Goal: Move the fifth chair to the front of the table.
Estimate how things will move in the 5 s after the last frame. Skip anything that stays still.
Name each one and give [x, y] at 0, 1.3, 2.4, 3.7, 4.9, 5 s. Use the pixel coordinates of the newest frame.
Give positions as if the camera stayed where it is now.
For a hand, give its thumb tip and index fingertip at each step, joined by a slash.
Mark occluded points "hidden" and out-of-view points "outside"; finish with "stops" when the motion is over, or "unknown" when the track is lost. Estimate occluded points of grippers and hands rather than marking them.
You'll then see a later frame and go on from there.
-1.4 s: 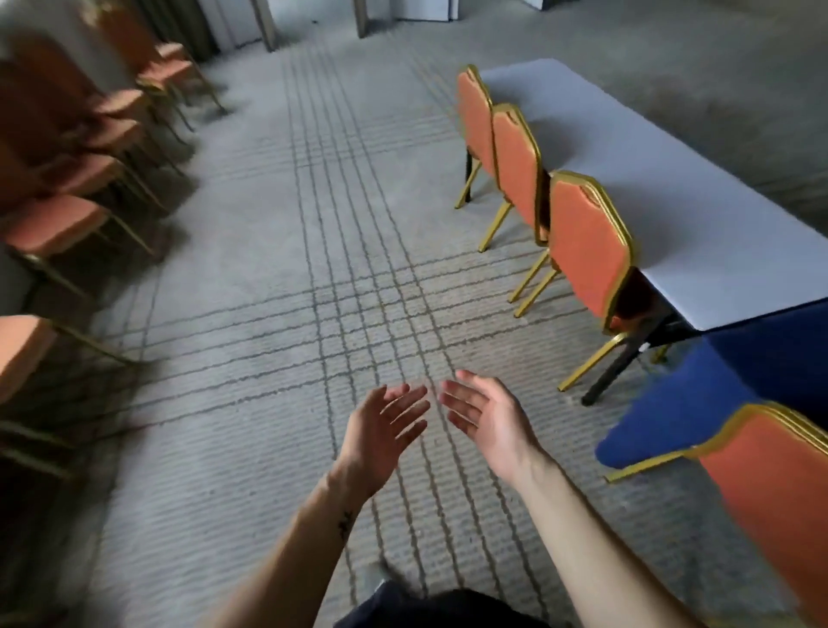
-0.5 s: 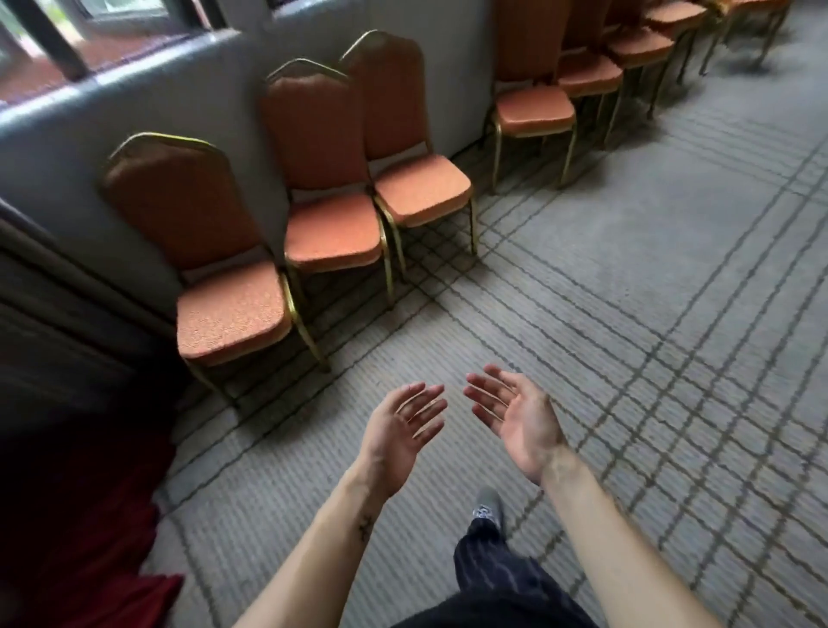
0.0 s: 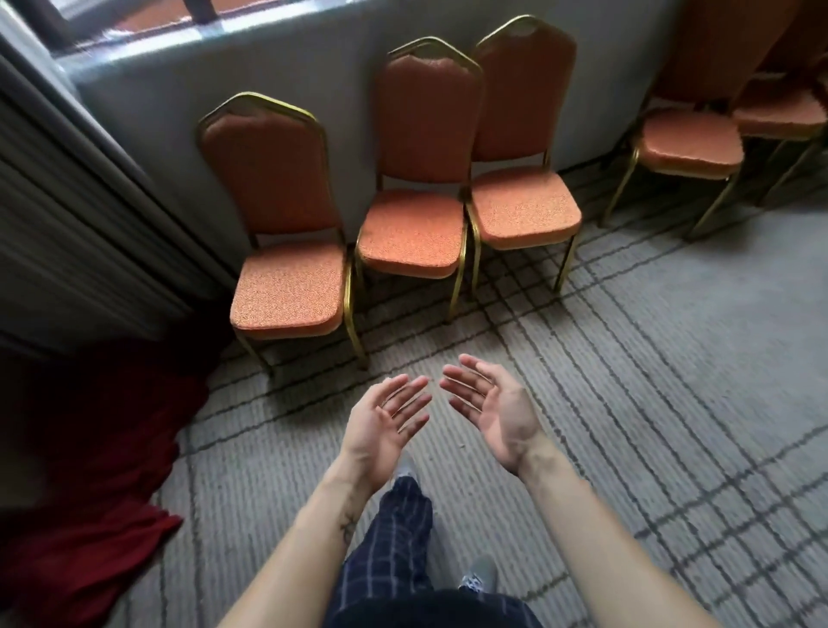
orange banquet chair with gold frame: [287, 246] [287, 246] [282, 237] [268, 300] [271, 482] [284, 500]
left hand: [391, 381]/[413, 379] [312, 117]/[319, 120] [254, 91]/[259, 96] [172, 137]/[161, 175] [149, 362]/[165, 380] [165, 393]/[182, 404]
right hand: [479, 364]/[457, 361] [345, 97]/[336, 104] [263, 83]/[259, 84] [161, 152]/[120, 148] [127, 361]/[101, 381] [148, 393]/[126, 413]

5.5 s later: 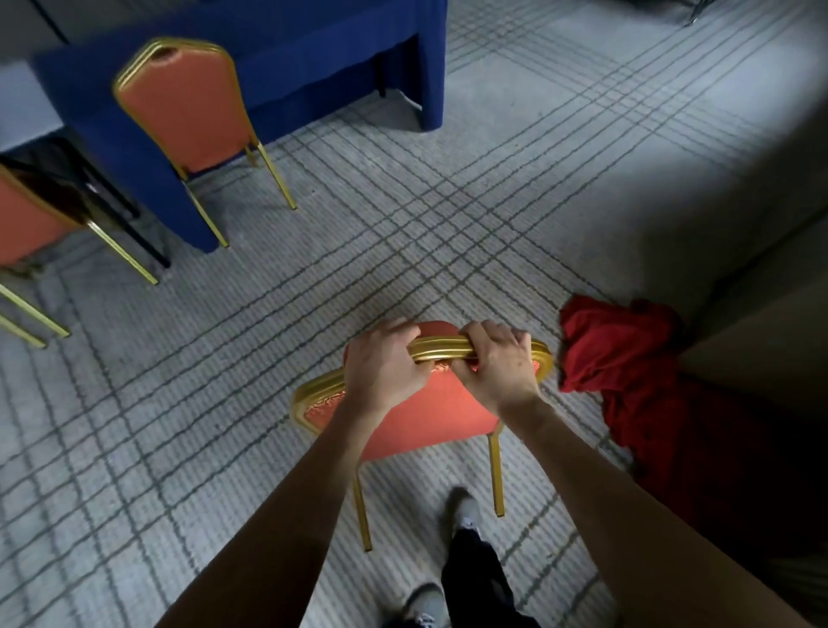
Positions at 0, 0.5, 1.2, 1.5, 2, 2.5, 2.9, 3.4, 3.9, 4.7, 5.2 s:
orange banquet chair with gold frame: [424, 408] [417, 333] [364, 202] [345, 144] [345, 54] [313, 12] outside outside outside outside outside
left hand: [427, 361]/[413, 351] [376, 291]/[362, 291] [346, 163]/[326, 175] [330, 107]/[310, 119] [320, 31]/[305, 36] outside outside outside outside outside outside
right hand: [454, 359]/[468, 348] [429, 275]/[440, 269] [382, 167]/[403, 162] [362, 112]/[383, 108] [349, 34]/[365, 32] outside outside outside outside outside outside

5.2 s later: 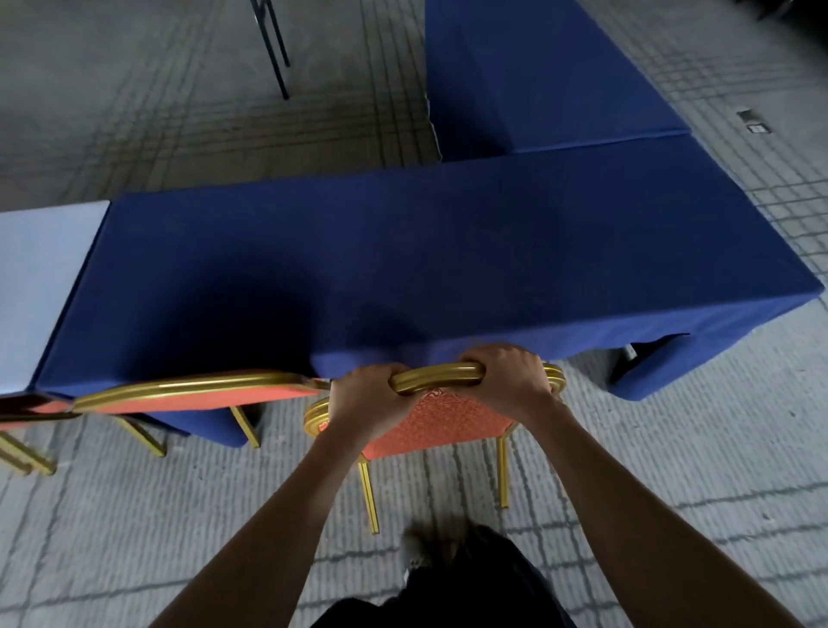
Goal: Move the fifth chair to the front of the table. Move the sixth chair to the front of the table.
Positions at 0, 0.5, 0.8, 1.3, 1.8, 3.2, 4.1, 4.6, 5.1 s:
orange banquet chair with gold frame: [436, 417] [460, 492] [468, 537] [483, 565] [462, 521] [422, 357] [424, 368] stops
left hand: [428, 380]/[410, 379] [454, 555]/[451, 522] [463, 611]/[451, 572] outside [423, 576]/[439, 565] [380, 345]/[392, 346] [354, 498]/[373, 482] outside unknown
right hand: [442, 382]/[462, 370] [491, 544]/[479, 510] [490, 608]/[488, 558] outside [512, 541]/[497, 540] [450, 335]/[442, 334] [446, 428]/[427, 439] outside unknown

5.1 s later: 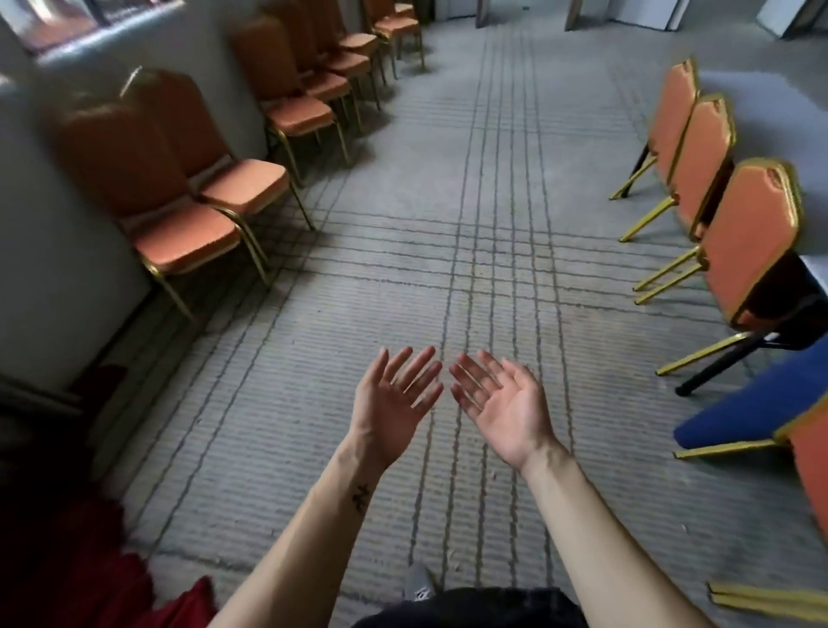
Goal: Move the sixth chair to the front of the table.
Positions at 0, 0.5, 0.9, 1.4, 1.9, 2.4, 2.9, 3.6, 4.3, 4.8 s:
left hand: [389, 353]/[413, 354] [235, 311]/[263, 312] [97, 260]/[129, 262] outside/[32, 209] outside/[27, 164] outside/[20, 111] [25, 82]/[46, 91] [50, 91]/[66, 97] [55, 81]/[69, 87] [91, 91]/[100, 83]
right hand: [499, 366]/[476, 359] [330, 290]/[318, 294] [183, 228]/[174, 238] [81, 183]/[76, 193] [69, 146]/[66, 155] [56, 97]/[53, 104] [73, 88]/[70, 94] [88, 92]/[91, 102] [80, 93]/[79, 100] [94, 96]/[91, 99]

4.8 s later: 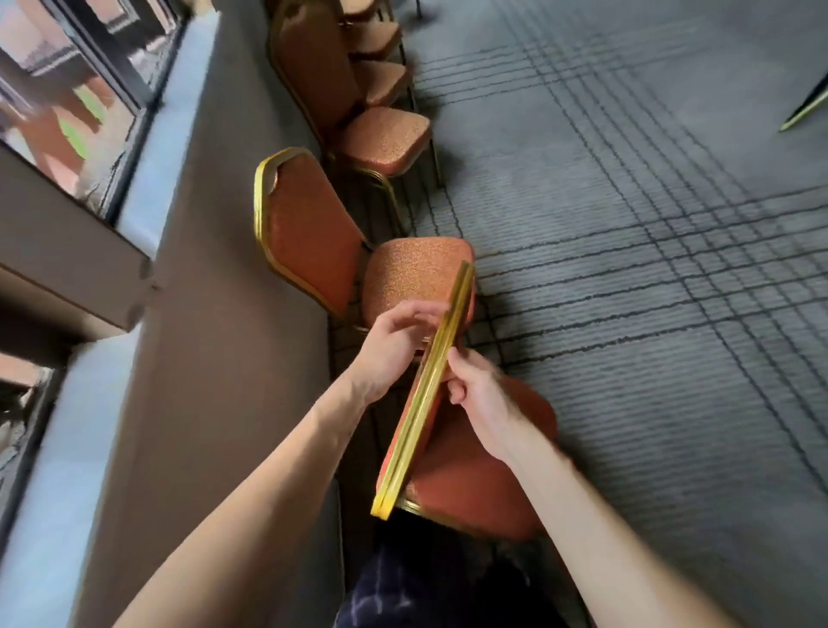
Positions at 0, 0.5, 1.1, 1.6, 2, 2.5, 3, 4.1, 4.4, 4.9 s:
orange banquet chair with gold frame: [446, 427] [488, 444] [506, 423] [532, 404] [574, 427] [577, 427] [593, 422] [767, 431] outside outside
left hand: [419, 338]/[448, 315] [552, 371]/[583, 357] [575, 325]/[598, 313] [571, 295]/[563, 288] [644, 355]/[609, 341] [677, 344]/[653, 328] [696, 290]/[668, 285] outside outside outside
right hand: [446, 352]/[437, 360] [548, 394]/[554, 386] [564, 356]/[575, 368] [593, 318]/[614, 325] [679, 371]/[695, 372] [717, 364]/[752, 379] [749, 307]/[781, 335] outside outside outside

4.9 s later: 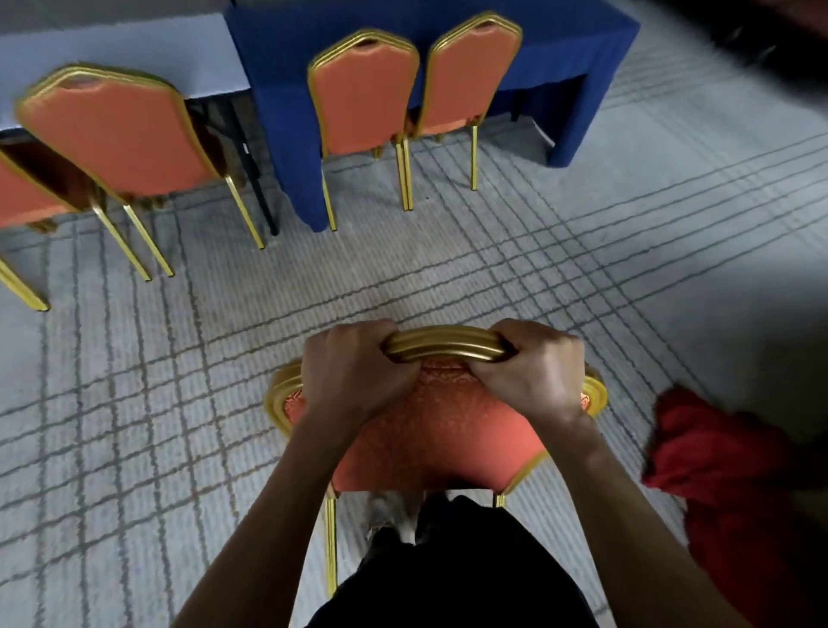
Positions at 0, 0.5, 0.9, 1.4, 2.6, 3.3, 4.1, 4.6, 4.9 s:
orange banquet chair with gold frame: [433, 430] [487, 254] [516, 175] [540, 91] [628, 2] outside outside outside outside
left hand: [410, 353]/[379, 359] [470, 199]/[452, 202] [507, 130]/[490, 133] [540, 57]/[524, 51] outside outside outside outside outside
right hand: [477, 345]/[501, 352] [524, 199]/[531, 208] [551, 132]/[557, 140] [574, 59]/[583, 71] outside outside outside outside outside

